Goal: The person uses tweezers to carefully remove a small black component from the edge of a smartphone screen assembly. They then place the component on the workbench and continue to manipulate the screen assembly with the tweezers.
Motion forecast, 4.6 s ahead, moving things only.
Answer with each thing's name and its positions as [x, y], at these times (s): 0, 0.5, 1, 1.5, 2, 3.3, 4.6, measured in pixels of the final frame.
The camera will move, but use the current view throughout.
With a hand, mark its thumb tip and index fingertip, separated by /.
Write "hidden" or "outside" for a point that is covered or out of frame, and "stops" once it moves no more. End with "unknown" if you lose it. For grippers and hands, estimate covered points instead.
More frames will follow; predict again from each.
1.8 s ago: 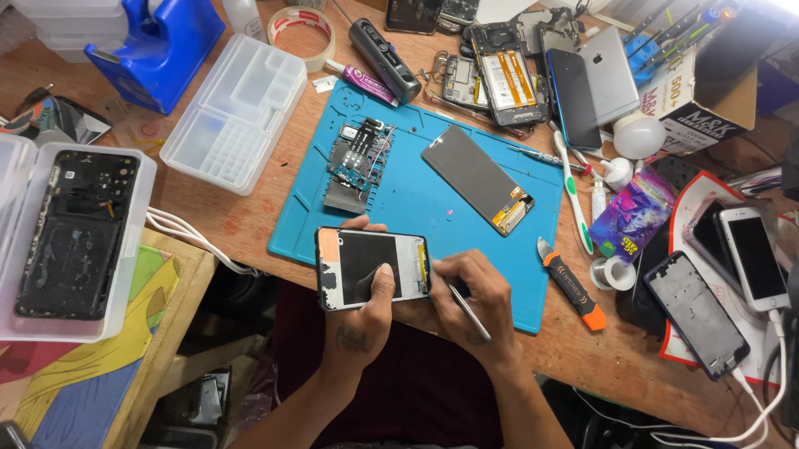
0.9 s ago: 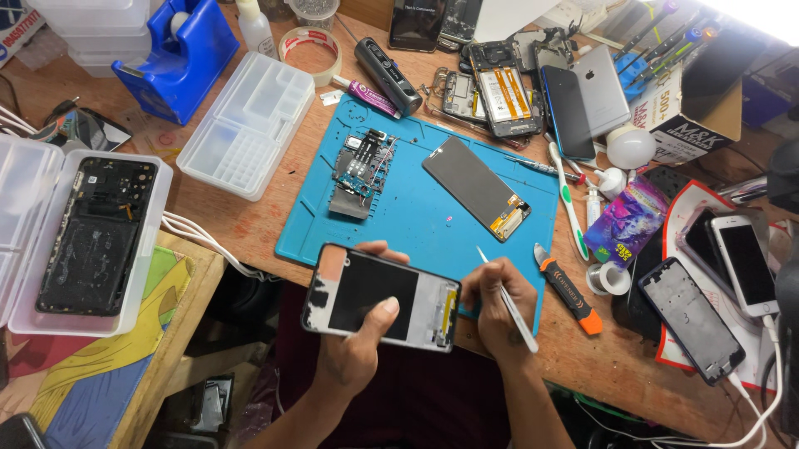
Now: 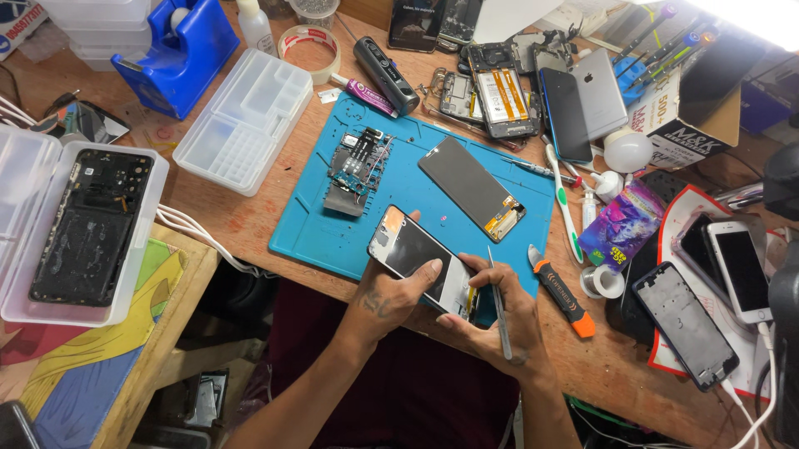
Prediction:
black and silver phone midframe: [423, 263] [493, 244] [497, 245] [506, 240] [513, 236] [543, 237] [553, 238]
thin metal tweezers: [499, 307] [547, 309] [547, 307] [549, 306] [552, 307] [575, 340] [582, 352]
left hand: [439, 262]/[416, 220] [338, 262]/[337, 232] [381, 309]/[390, 278] [411, 325]/[423, 297] [435, 325]/[438, 272] [464, 338]/[470, 336] [476, 294]/[477, 254]
right hand: [439, 321]/[471, 287] [520, 310]/[529, 285] [523, 306]/[531, 285] [527, 304]/[534, 284] [536, 298]/[537, 280] [562, 298]/[548, 272] [573, 303]/[559, 262]

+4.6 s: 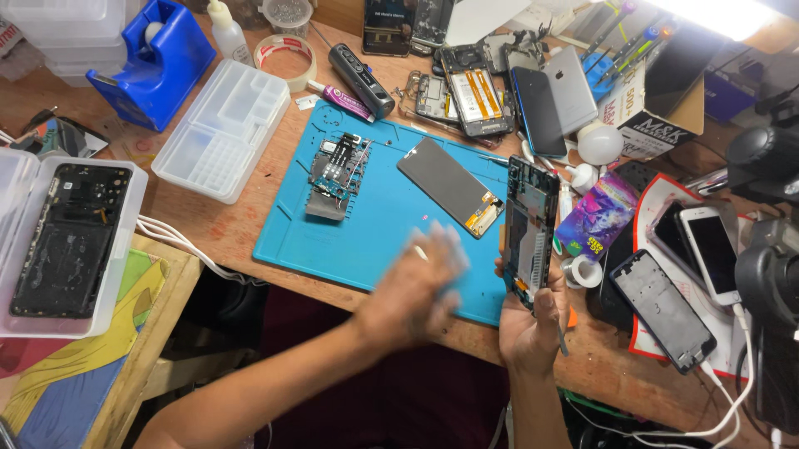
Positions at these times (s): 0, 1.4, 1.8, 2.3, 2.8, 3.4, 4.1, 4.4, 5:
black and silver phone midframe: [529, 231] [427, 252] stops
thin metal tweezers: [562, 342] [513, 253] [498, 209] [511, 205] [534, 205] [529, 211] [531, 216] [534, 219] [530, 227]
dark phone screen assembly with orange flex cable: [451, 186] [451, 186] [448, 185] [451, 192] [470, 181] [479, 176] [479, 184] [481, 178] [452, 184]
left hand: [458, 289]/[459, 250] [366, 253]/[366, 234] [362, 254]/[361, 239] [364, 251]/[366, 239] [455, 203]/[451, 197] [469, 217]/[460, 205] [450, 195]/[458, 206] [456, 207]/[458, 215] [448, 211]/[451, 203]
right hand: [551, 294]/[539, 255] [462, 249]/[493, 225] [452, 227]/[486, 189] [469, 203]/[497, 186] [503, 191]/[511, 182] [491, 200]/[489, 189] [492, 205]/[488, 193] [493, 206]/[493, 192] [481, 216]/[473, 193]

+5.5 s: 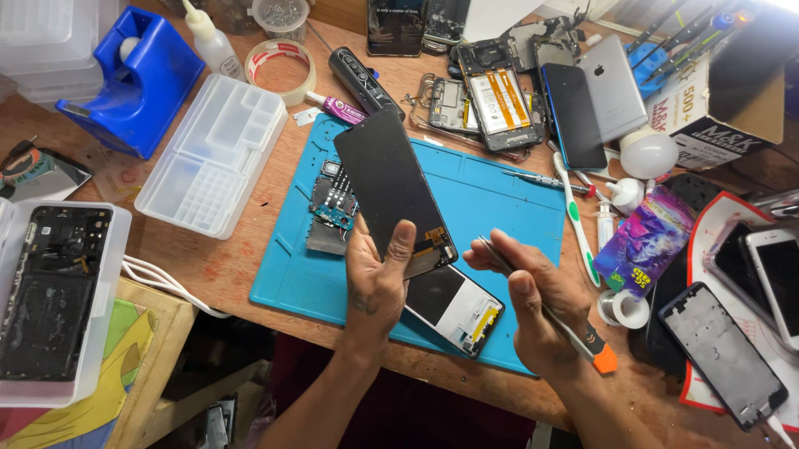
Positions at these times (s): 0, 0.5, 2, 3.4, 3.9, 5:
thin metal tweezers: [539, 303] [522, 310] [513, 312] [525, 310] [517, 316] [508, 312]
dark phone screen assembly with orange flex cable: [395, 193] [387, 195] [387, 200] [407, 220] [394, 213] [389, 243]
left hand: [407, 226]/[393, 189] [423, 232]/[399, 199] [429, 237]/[403, 213] [447, 261]/[421, 230] [437, 252]/[406, 216] [431, 284]/[425, 257]
right hand: [517, 282]/[499, 239] [478, 289]/[474, 261] [468, 281]/[464, 255] [471, 274]/[471, 247] [472, 280]/[467, 261] [467, 289]/[480, 277]

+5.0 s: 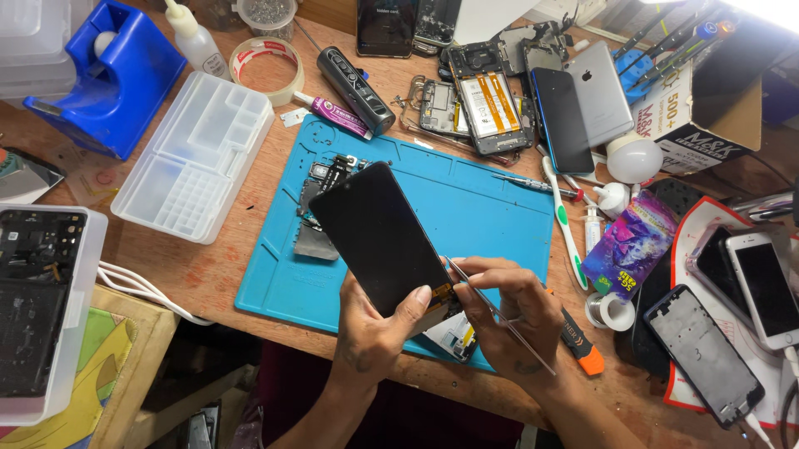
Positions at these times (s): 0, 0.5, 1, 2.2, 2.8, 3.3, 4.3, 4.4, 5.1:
thin metal tweezers: [502, 317] [498, 331] [483, 337] [483, 342] [482, 341] [488, 344] stops
dark phone screen assembly with orange flex cable: [383, 247] [368, 245] [359, 244] [370, 259] [372, 263] [376, 269] [370, 274] stops
left hand: [425, 289]/[419, 261] [396, 259]/[405, 249] [388, 256]/[397, 246] [403, 278]/[409, 266] [406, 283]/[406, 264] [408, 289]/[415, 269] [401, 280]/[411, 269] stops
right hand: [461, 293]/[474, 281] [461, 310]/[471, 299] [455, 311]/[465, 304] [449, 307]/[456, 304] [453, 305]/[460, 309] [455, 311]/[470, 316] stops

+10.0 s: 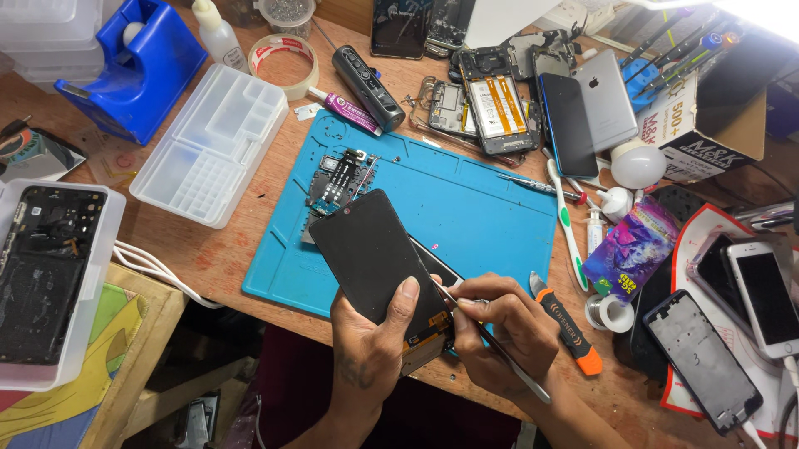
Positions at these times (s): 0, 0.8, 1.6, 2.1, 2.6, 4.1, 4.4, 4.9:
dark phone screen assembly with orange flex cable: [380, 277] [377, 276] [373, 274] [380, 278] [380, 279] [395, 296] [382, 290] [378, 285]
left hand: [413, 285]/[413, 273] [407, 283]/[418, 274] [407, 281]/[420, 273] [414, 286]/[416, 274] [416, 289]/[419, 279] [422, 304]/[431, 295] [399, 285]/[416, 277] [399, 280]/[413, 267]

